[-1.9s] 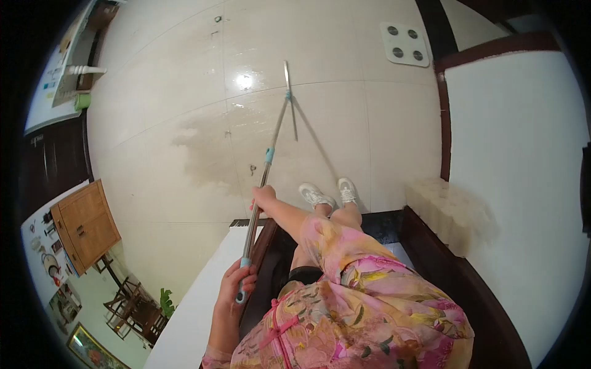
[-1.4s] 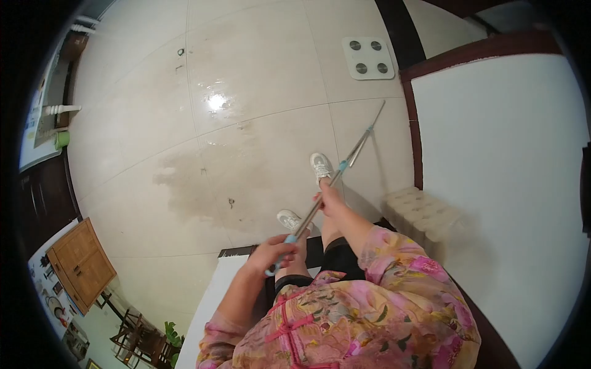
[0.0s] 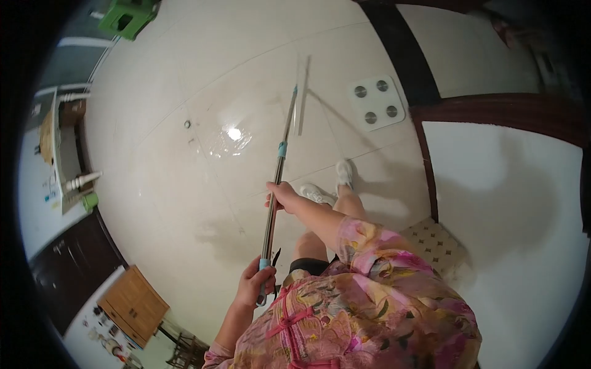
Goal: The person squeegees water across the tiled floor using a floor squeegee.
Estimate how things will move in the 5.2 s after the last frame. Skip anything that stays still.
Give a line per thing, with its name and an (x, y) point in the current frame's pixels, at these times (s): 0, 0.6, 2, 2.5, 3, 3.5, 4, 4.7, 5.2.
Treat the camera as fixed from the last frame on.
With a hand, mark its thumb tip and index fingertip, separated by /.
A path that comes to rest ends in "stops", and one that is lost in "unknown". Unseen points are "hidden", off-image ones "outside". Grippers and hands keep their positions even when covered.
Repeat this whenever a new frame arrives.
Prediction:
metal floor squeegee with light blue grip: (283, 149) (362, 22) outside outside outside (434, 47) (331, 84) (358, 86) (256, 94)
left hand: (270, 267)/(271, 261) (284, 113)/(285, 109) outside outside outside (418, 39)/(421, 47) (300, 152)/(302, 160) (305, 149)/(316, 155) (258, 186)/(268, 182)
right hand: (269, 182)/(269, 189) (545, 94)/(549, 89) unknown

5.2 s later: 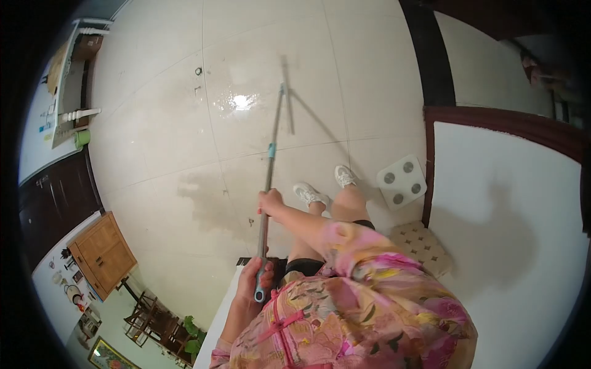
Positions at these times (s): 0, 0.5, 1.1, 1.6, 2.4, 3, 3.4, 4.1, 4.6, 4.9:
metal floor squeegee with light blue grip: (272, 150) (394, 81) (368, 43) (379, 40) (452, 27) (516, 40) (521, 46) (566, 101) (574, 116) (573, 129)
left hand: (260, 258)/(267, 252) (351, 131)/(357, 143) (355, 121)/(363, 123) (343, 86)/(357, 88) (443, 33)/(453, 42) (515, 18)/(520, 30) (526, 20)/(523, 22) unknown
right hand: (263, 190)/(265, 196) (363, 112)/(361, 118) (348, 79)/(350, 91) (351, 68)/(356, 75) (426, 40)/(424, 48) (488, 38)/(485, 39) (492, 35)/(490, 37) (555, 86)/(553, 86) (566, 105)/(565, 105) (566, 122)/(564, 121)

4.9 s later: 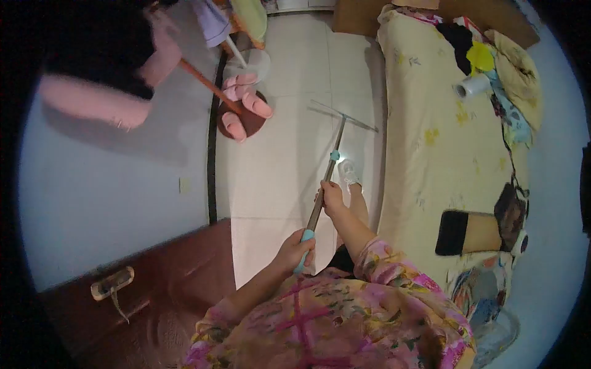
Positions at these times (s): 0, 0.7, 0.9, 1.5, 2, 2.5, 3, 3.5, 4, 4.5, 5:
metal floor squeegee with light blue grip: (334, 156) (357, 41) (344, 85) (320, 47) (310, 177) (333, 160) (308, 210) (302, 231) (244, 200) (290, 303) (319, 265)
left hand: (314, 241)/(315, 239) (352, 68)/(359, 71) (334, 127)/(341, 132) (324, 80)/(333, 82) (301, 260)/(311, 264) (314, 236)/(319, 240) (319, 297)/(327, 300) (328, 309)/(337, 301) (277, 249)/(285, 242) (333, 356)/(339, 346) (326, 321)/(333, 320)
right hand: (322, 180)/(321, 183) (347, 62)/(351, 66) (331, 113)/(337, 115) (317, 76)/(319, 81) (303, 218)/(312, 226) (329, 203)/(332, 201) (309, 250)/(315, 255) (320, 270)/(323, 269) (261, 214)/(270, 217) (318, 323)/(326, 319) (328, 266)/(335, 267)

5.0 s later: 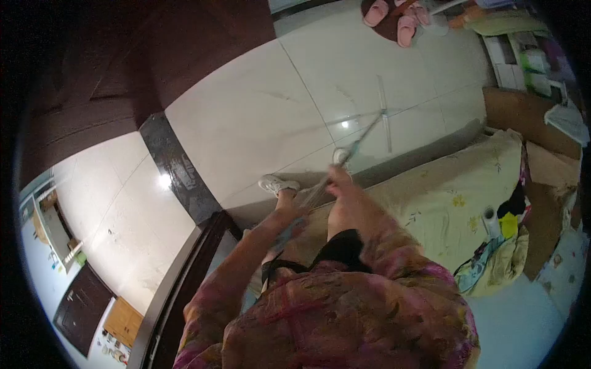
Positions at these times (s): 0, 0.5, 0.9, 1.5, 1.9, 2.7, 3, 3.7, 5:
metal floor squeegee with light blue grip: (344, 157) (248, 190) (370, 179) (206, 183) (192, 202) (361, 195) (391, 177) (227, 174) (200, 194)
left hand: (299, 215)/(303, 222) (211, 296)/(223, 292) (322, 227)/(315, 235) (130, 235)/(135, 238) (117, 250)/(123, 245) (280, 215)/(281, 221) (342, 189)/(340, 194) (136, 221)/(150, 229) (134, 196)/(137, 204)
right hand: (326, 167)/(327, 175) (226, 229)/(235, 243) (350, 185)/(346, 189) (166, 205)/(168, 209) (159, 200)/(158, 212) (332, 182)/(321, 185) (374, 166)/(370, 167) (186, 180)/(185, 187) (189, 184)/(183, 180)

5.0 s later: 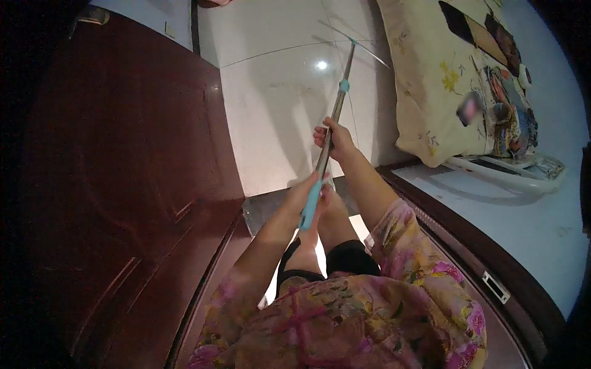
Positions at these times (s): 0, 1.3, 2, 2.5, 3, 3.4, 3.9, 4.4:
metal floor squeegee with light blue grip: (344, 87) outside outside outside outside outside outside outside
right hand: (329, 119)/(322, 128) outside outside outside outside outside outside outside

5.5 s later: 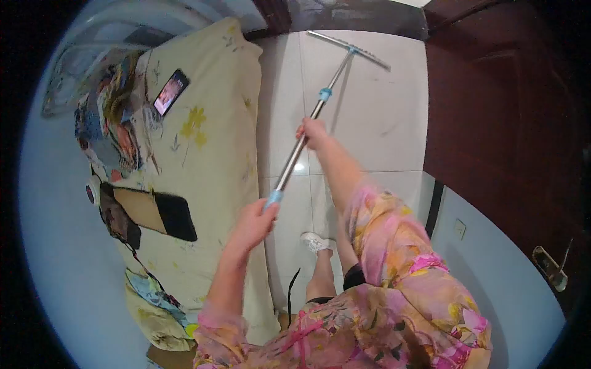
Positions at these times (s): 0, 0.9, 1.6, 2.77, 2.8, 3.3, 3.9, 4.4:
metal floor squeegee with light blue grip: (325, 95) (328, 102) (317, 139) (426, 68) (426, 61) (397, 53) outside outside
left hand: (276, 209)/(276, 216) (288, 228)/(292, 227) (321, 279)/(321, 271) (453, 154)/(442, 155) (455, 146)/(444, 149) (407, 154)/(417, 168) (414, 33)/(424, 51) outside
right hand: (302, 120)/(302, 124) (319, 130)/(319, 136) (321, 186)/(315, 194) (429, 110)/(424, 121) (426, 100)/(421, 112) (369, 113)/(369, 123) (393, 27)/(393, 35) outside

